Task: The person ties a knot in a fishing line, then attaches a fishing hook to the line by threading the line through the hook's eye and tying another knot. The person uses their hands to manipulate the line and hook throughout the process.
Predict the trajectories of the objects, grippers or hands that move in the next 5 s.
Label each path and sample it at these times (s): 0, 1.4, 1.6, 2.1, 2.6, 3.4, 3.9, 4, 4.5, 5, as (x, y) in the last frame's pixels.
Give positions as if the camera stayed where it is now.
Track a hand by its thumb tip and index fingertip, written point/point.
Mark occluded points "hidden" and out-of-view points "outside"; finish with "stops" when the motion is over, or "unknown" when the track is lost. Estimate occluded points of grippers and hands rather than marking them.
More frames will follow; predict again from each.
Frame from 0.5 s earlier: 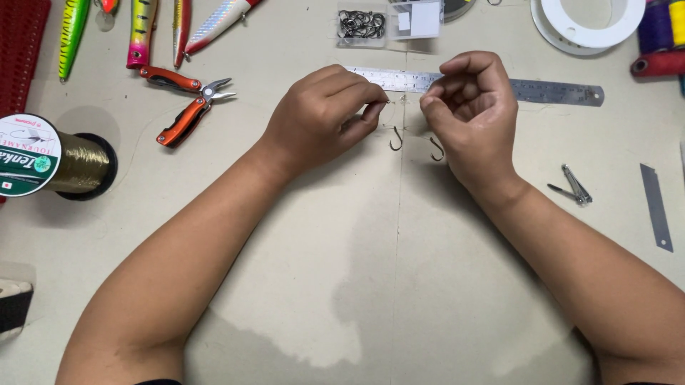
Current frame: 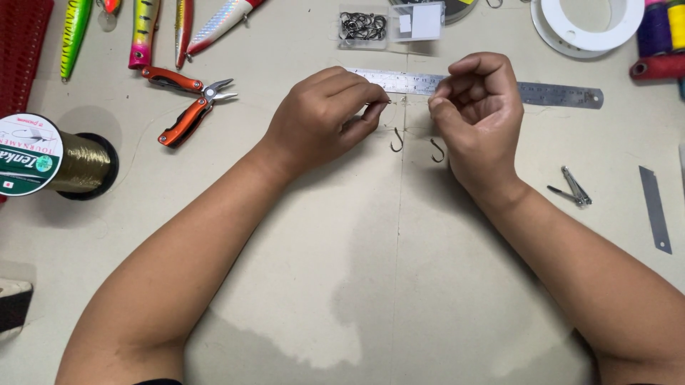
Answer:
thin clear fishing line: (413, 103) (405, 108) (404, 108) (402, 107) (401, 101) (401, 98) (398, 98) (397, 99) (393, 107) (399, 109)
left hand: (379, 99)/(379, 102) (378, 104)/(393, 112) (384, 106)/(390, 112) (384, 107)/(386, 113) (382, 95)/(375, 98) (378, 92)/(375, 92) (378, 94)/(375, 96) (378, 94)/(372, 96) (382, 102)/(381, 105) (382, 107)/(381, 117)
right hand: (434, 96)/(455, 74) (405, 112)/(408, 116) (403, 112)/(408, 120) (404, 111)/(408, 114) (401, 106)/(408, 94) (415, 100)/(419, 88) (401, 103)/(407, 98) (395, 107)/(402, 101) (392, 107)/(399, 111) (402, 103)/(408, 104)

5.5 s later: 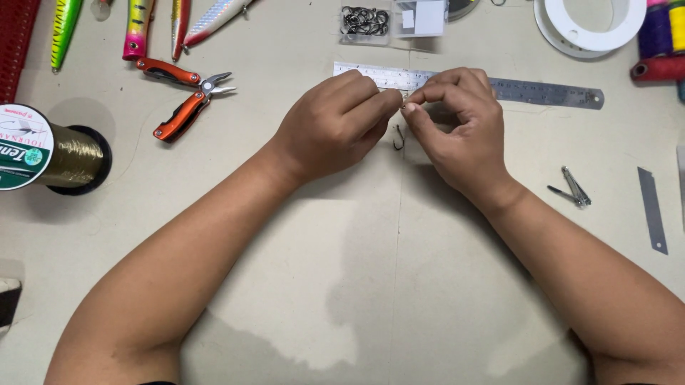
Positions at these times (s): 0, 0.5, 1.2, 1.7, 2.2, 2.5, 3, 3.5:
small metal fishing swivel: hidden (396, 92) (401, 97) (410, 115) (411, 112) (398, 92) (400, 103) (402, 103)
left hand: (384, 99)/(393, 104) (383, 93)/(389, 92) (389, 97)/(389, 99) (391, 101)/(393, 116) (395, 108)/(401, 108) (386, 90)/(388, 90) (386, 101)/(392, 103) (388, 97)/(388, 102)
right hand: (407, 104)/(409, 104) (398, 110)/(398, 102) (399, 108)/(404, 110) (422, 93)/(425, 94) (409, 105)/(410, 104) (425, 95)/(423, 92) (396, 108)/(401, 106) (411, 105)/(413, 107)

